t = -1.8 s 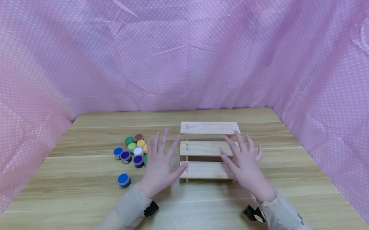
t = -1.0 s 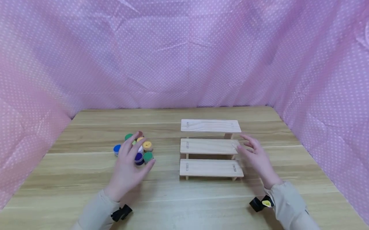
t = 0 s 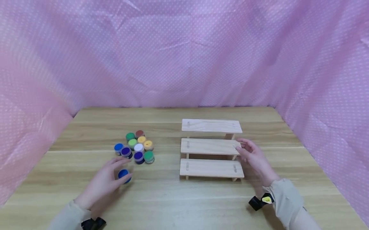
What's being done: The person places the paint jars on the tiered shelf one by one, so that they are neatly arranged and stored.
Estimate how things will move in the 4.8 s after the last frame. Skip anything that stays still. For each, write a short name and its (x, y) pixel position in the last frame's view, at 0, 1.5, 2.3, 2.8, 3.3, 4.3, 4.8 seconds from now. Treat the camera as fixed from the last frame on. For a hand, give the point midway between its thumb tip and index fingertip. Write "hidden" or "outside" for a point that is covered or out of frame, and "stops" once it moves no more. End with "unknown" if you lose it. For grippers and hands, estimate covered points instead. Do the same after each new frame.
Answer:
blue paint jar: (125, 176) (125, 178) (127, 175) (132, 165) (142, 156) (175, 137) (194, 129)
left hand: (129, 169) (125, 179) (125, 174) (131, 164) (140, 154) (173, 136) (193, 128)

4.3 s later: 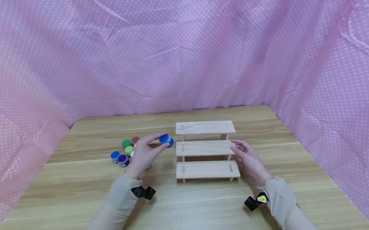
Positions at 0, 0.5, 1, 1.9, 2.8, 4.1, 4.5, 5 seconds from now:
blue paint jar: (167, 141) (184, 131) (197, 127) (215, 123) (219, 122) stops
left hand: (166, 139) (185, 131) (198, 126) (218, 122) (222, 121) (217, 117) (213, 119) (205, 128)

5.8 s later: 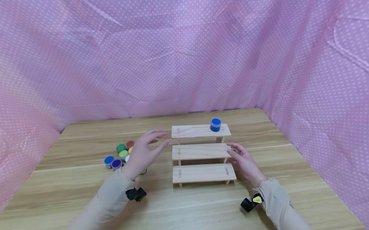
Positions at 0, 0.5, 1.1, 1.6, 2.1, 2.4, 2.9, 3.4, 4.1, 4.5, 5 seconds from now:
left hand: (166, 139) (146, 145) (128, 155) (122, 161) (122, 166) (124, 167) (128, 167) (129, 168) (130, 171) (129, 172) (129, 174)

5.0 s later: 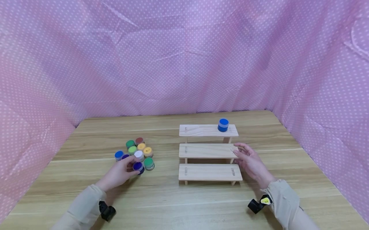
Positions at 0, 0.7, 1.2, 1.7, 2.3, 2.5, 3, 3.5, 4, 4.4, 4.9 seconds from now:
purple paint jar: (138, 168) (138, 168) (136, 168) (135, 165) (136, 158) (136, 154) (144, 146) (154, 142) (164, 137) (174, 131) (191, 127)
left hand: (137, 170) (137, 169) (136, 168) (134, 165) (133, 157) (134, 154) (143, 146) (153, 141) (162, 136) (173, 130) (191, 126)

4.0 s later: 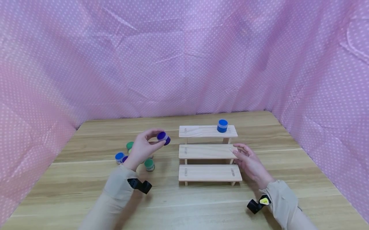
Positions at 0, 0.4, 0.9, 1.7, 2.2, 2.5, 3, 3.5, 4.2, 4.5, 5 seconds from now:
purple paint jar: (164, 138) (173, 132) (190, 128) (206, 125) (210, 126) stops
left hand: (162, 137) (173, 131) (190, 127) (207, 125) (212, 124) (213, 124) (214, 125) (209, 125) (197, 131) (192, 136) (177, 144)

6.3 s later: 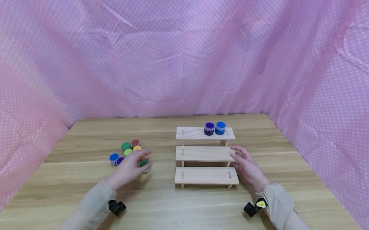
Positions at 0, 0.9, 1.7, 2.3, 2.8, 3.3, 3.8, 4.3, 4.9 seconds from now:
green paint jar: (145, 166) (146, 166) (146, 166) (146, 166) (146, 166) (148, 163) (148, 159) (154, 153) (163, 146)
left hand: (149, 159) (146, 165) (144, 165) (145, 167) (145, 166) (147, 162) (148, 160) (153, 154) (162, 145)

